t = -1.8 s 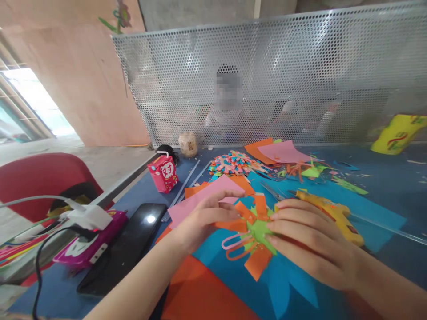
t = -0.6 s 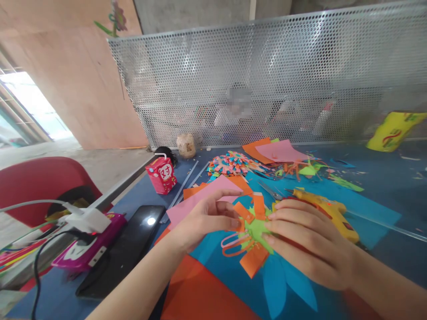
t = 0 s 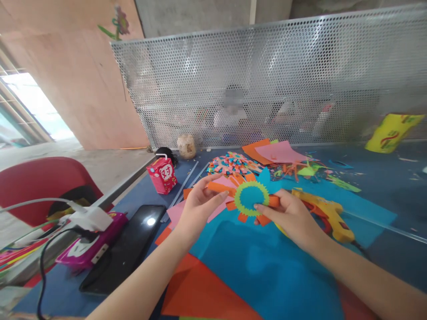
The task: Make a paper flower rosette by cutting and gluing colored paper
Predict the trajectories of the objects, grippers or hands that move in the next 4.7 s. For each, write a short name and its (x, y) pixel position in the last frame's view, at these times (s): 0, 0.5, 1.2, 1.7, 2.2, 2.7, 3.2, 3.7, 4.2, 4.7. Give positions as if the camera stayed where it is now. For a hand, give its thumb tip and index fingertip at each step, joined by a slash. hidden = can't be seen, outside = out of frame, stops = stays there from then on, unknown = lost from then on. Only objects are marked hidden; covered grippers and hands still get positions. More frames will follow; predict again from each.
orange, green and blue paper flower: (252, 197) (251, 199) (251, 214) (233, 188) (225, 182) stops
yellow hot glue gun: (326, 209) (326, 209) (326, 209) (321, 205) (298, 192) (271, 176) (266, 179) stops
left hand: (228, 192)/(222, 176) (218, 183)/(223, 180) (240, 209)/(240, 200) (225, 193)/(219, 193) (219, 190)/(212, 191) (219, 189)/(215, 190) stops
right hand: (252, 205)/(261, 201) (252, 206)/(265, 204) (269, 202)/(257, 191) (307, 201)/(332, 221) unknown

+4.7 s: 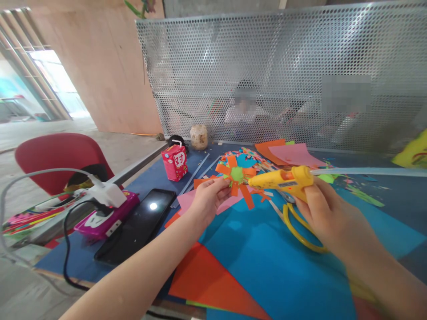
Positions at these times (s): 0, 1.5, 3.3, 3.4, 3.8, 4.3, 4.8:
orange, green and blue paper flower: (237, 174) (227, 168) (279, 175) (280, 180) (277, 180) (275, 184) (275, 184)
yellow hot glue gun: (289, 180) (355, 194) (387, 210) stops
left hand: (229, 180)/(230, 181) (219, 176)/(218, 173) unknown
right hand: (298, 198)/(295, 183) (344, 195)/(347, 192) (299, 178)/(294, 178) (297, 180)/(294, 177) (295, 184)/(300, 185) (298, 187)/(306, 190) (296, 190)/(303, 190)

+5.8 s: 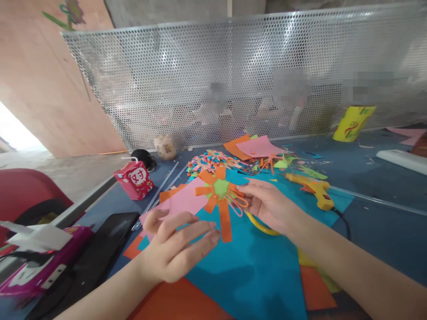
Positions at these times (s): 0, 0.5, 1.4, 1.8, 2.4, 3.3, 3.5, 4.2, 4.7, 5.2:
orange, green and blue paper flower: (221, 188) (215, 198) (215, 198) (211, 204) (212, 205) (210, 215) (213, 217) (213, 214) (211, 213) (209, 214)
right hand: (236, 187)/(245, 187) (228, 196)/(231, 187) (231, 195)/(232, 188) (234, 180)/(229, 184) (226, 202)/(227, 204) (235, 212)/(224, 213) (235, 217)/(224, 217) (237, 215)/(224, 212) stops

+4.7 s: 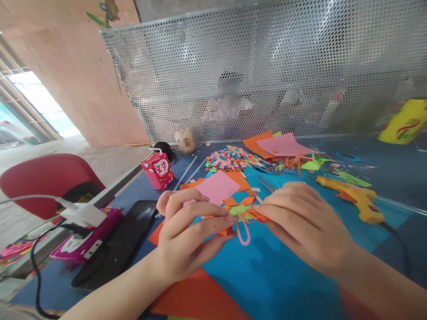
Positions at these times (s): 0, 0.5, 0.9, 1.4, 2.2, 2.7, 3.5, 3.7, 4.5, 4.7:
orange, green and blue paper flower: (240, 211) (238, 211) (239, 211) (238, 225) (241, 223) (240, 224) (240, 217) (247, 195) (248, 210) (248, 211)
left hand: (228, 225)/(233, 222) (228, 227)/(233, 224) (228, 227)/(233, 219) (223, 198)/(229, 194) (224, 198)/(227, 199) (227, 201)/(229, 202) (221, 193)/(226, 194) (210, 186)/(214, 177) (227, 222)/(230, 189) (228, 223)/(231, 189)
right hand: (267, 215)/(255, 211) (268, 216)/(256, 211) (268, 214)/(255, 213) (254, 214)/(252, 217) (252, 209)/(250, 212) (252, 210)/(253, 214) (254, 204)/(253, 206) (269, 202)/(260, 202) (270, 236)/(258, 231) (269, 236)/(259, 235)

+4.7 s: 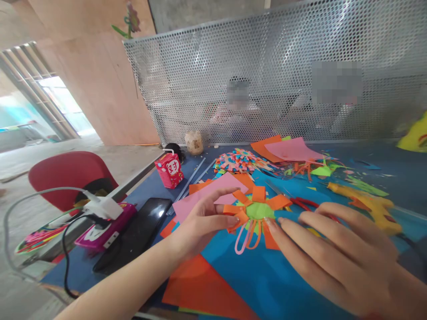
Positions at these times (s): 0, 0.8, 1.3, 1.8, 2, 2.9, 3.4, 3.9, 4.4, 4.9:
orange, green and blue paper flower: (258, 212) (254, 218) (252, 218) (255, 204) (248, 218) (249, 220) (247, 208) (253, 201) (247, 203) (251, 199)
left hand: (239, 221)/(241, 190) (241, 222)/(243, 193) (242, 229)/(242, 193) (221, 189)/(233, 189) (231, 193)/(234, 190) (248, 225)/(262, 196) (258, 233)/(266, 217) (246, 222)/(258, 197) (250, 225)/(259, 208) (241, 210)/(234, 186)
right hand: (280, 235)/(270, 234) (283, 261)/(263, 247) (282, 266)/(261, 249) (269, 197)/(269, 199) (260, 205)/(258, 206) (257, 207)/(257, 210) (259, 204)/(258, 204) (263, 202)/(261, 198) (260, 206)/(260, 202) (260, 202)/(261, 199)

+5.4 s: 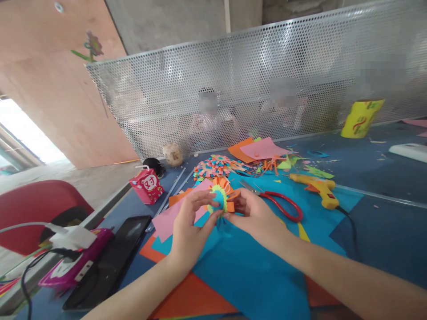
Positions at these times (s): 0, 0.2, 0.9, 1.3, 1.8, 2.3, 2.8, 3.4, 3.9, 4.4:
orange, green and blue paper flower: (218, 199) (217, 202) (217, 202) (214, 210) (219, 214) (215, 211) (225, 183) (222, 188) (232, 178) (239, 178)
left hand: (219, 210)/(211, 195) (225, 212)/(214, 195) (210, 203)/(203, 195) (223, 216)/(231, 207) (223, 221)/(234, 210) (195, 198)/(195, 193) (201, 195)/(191, 176) (225, 209)/(219, 198) (226, 209)/(224, 212) (253, 207)/(247, 202)
right hand: (223, 214)/(227, 202) (224, 214)/(228, 204) (227, 207)/(230, 199) (223, 221)/(224, 208) (225, 223)/(222, 214) (228, 215)/(228, 203) (235, 192)/(236, 186) (227, 202)/(226, 192) (232, 192)/(232, 186) (234, 190)/(235, 186)

